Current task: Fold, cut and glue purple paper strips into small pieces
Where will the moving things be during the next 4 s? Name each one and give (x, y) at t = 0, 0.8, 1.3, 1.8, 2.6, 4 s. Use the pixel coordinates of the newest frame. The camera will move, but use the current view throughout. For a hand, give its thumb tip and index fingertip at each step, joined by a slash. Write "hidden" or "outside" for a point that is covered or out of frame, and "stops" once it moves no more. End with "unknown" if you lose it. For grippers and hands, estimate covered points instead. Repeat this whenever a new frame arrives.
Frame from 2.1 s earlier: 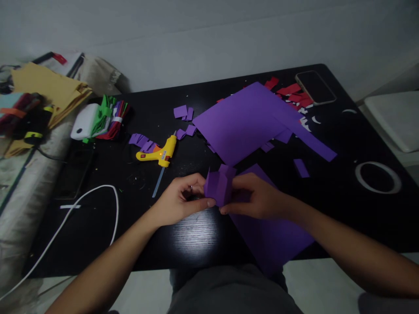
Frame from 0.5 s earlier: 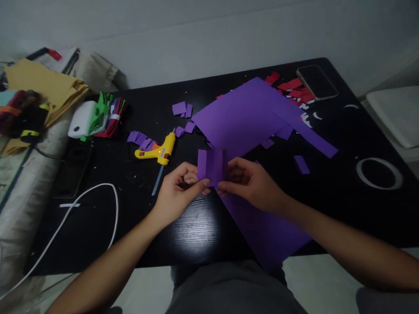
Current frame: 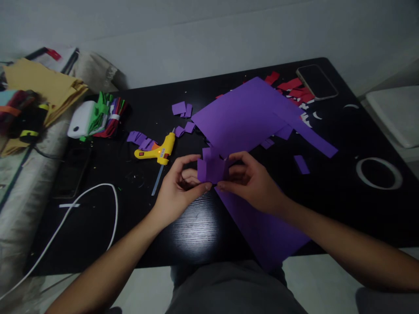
folded purple paper piece with slits: (212, 168) (213, 193) (214, 197) (214, 199) stops
left hand: (213, 186)/(201, 158) (196, 177)/(205, 169) (211, 187)/(211, 185) (212, 187)/(211, 184) (210, 188)/(213, 184) (208, 183)/(209, 187)
right hand: (217, 186)/(225, 163) (217, 185)/(218, 176) (217, 186)/(215, 183) (218, 186)/(215, 184) stops

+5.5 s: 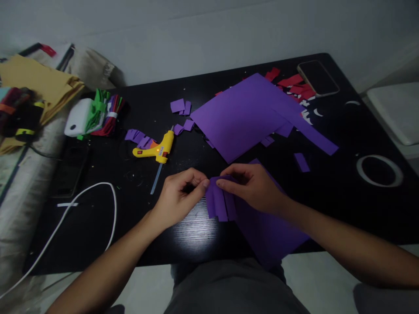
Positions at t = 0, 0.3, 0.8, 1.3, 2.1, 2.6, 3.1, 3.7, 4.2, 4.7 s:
folded purple paper piece with slits: (220, 199) (220, 199) (217, 189) (215, 171) (213, 183) (213, 186) (214, 186) (213, 188) (214, 189) (213, 186)
left hand: (208, 182)/(207, 187) (211, 185)/(211, 187) (209, 183)/(208, 187) (200, 179)/(204, 175) (210, 184)/(204, 169) (208, 178)/(207, 177) (199, 179)/(206, 181) (209, 183)/(210, 181) (208, 183)/(210, 181) (204, 179)/(206, 179)
right hand: (215, 184)/(217, 182) (214, 183)/(216, 180) (216, 182)/(218, 178) (224, 174)/(219, 159) (217, 179)/(217, 173) (218, 180)/(217, 173) (227, 174)/(216, 174) (216, 182)/(215, 179) (215, 181)/(214, 179) (218, 178)/(217, 176)

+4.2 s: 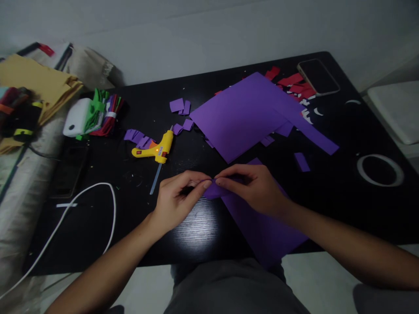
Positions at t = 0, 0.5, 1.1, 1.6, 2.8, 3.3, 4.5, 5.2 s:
folded purple paper piece with slits: (213, 189) (212, 186) (212, 183) (211, 182) (214, 193) (213, 192) (214, 197) (215, 199)
left hand: (208, 183)/(210, 181) (203, 179)/(205, 179) (200, 176)/(201, 178) (198, 176)/(200, 177) (208, 184)/(208, 187) (205, 182)/(207, 184) (209, 185)/(209, 187) (211, 188)/(212, 191)
right hand: (215, 181)/(214, 179) (217, 178)/(217, 176) (219, 175)/(219, 172) (220, 174)/(221, 171) (215, 185)/(216, 185) (217, 184)/(218, 183) (216, 188)/(216, 191) (216, 190)/(216, 192)

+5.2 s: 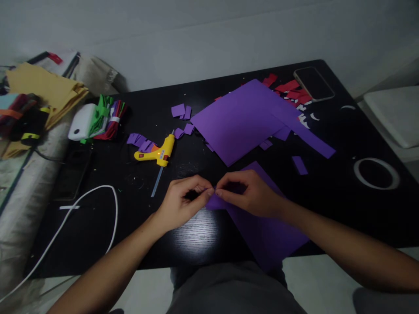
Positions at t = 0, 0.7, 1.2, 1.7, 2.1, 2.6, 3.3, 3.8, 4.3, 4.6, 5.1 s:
folded purple paper piece with slits: (215, 201) (214, 187) (212, 199) (210, 187) (210, 182) (209, 184) (208, 190) (210, 190) stops
left hand: (212, 191)/(212, 194) (212, 189)/(212, 178) (213, 192)/(212, 178) (208, 185)/(208, 181) (200, 181)/(209, 180) (208, 184)/(207, 173) (209, 187)/(211, 184) (208, 187)/(210, 187) (208, 188)/(211, 187) (205, 188)/(210, 183) (204, 185)/(206, 185)
right hand: (216, 192)/(216, 194) (217, 184)/(220, 181) (213, 189)/(213, 184) (218, 183)/(217, 178) (225, 176)/(221, 174) (217, 184)/(217, 175) (215, 184)/(213, 183) (217, 185)/(215, 185) (216, 184)/(216, 186) (218, 181)/(218, 181) (220, 180)/(221, 180)

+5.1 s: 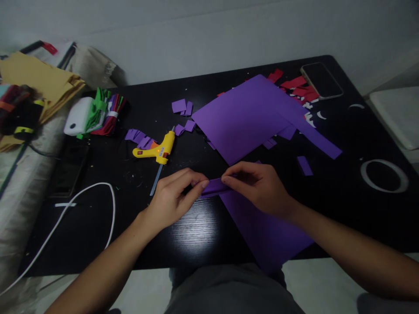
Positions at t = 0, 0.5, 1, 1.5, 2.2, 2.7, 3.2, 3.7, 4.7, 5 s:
folded purple paper piece with slits: (213, 188) (214, 185) (214, 184) (213, 195) (212, 189) (212, 198) (213, 202) (205, 187) (216, 190) (215, 191)
left hand: (205, 185)/(207, 185) (202, 183)/(205, 184) (200, 180)/(201, 182) (208, 189)/(208, 194) (207, 185)/(207, 189) (210, 188)/(211, 191) (213, 191)/(212, 193) (207, 174)/(206, 176) (208, 181)/(209, 177) (212, 185)/(210, 179)
right hand: (221, 179)/(222, 179) (223, 176)/(223, 177) (223, 174)/(224, 176) (217, 187)/(218, 187) (219, 180)/(219, 179) (215, 186)/(216, 187) (216, 187)/(216, 189) (218, 185)/(222, 170) (220, 186)/(218, 173) (219, 185)/(218, 178)

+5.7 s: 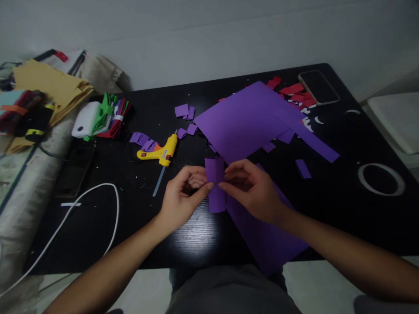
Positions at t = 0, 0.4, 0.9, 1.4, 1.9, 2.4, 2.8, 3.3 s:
folded purple paper piece with slits: (215, 185) (215, 180) (216, 180) (216, 196) (220, 200) (217, 195) (215, 195) (210, 197)
left hand: (214, 186)/(209, 174) (212, 185)/(213, 180) (205, 187)/(216, 183) (211, 185)/(212, 179) (206, 185)/(214, 187) (215, 187)/(214, 184) (213, 187)/(216, 183) (210, 185)/(218, 183)
right hand: (218, 187)/(227, 174) (219, 186)/(220, 177) (223, 181)/(227, 170) (217, 186)/(220, 181) (222, 186)/(219, 183) (218, 189)/(217, 181) (217, 188)/(218, 185) (217, 187)/(217, 189)

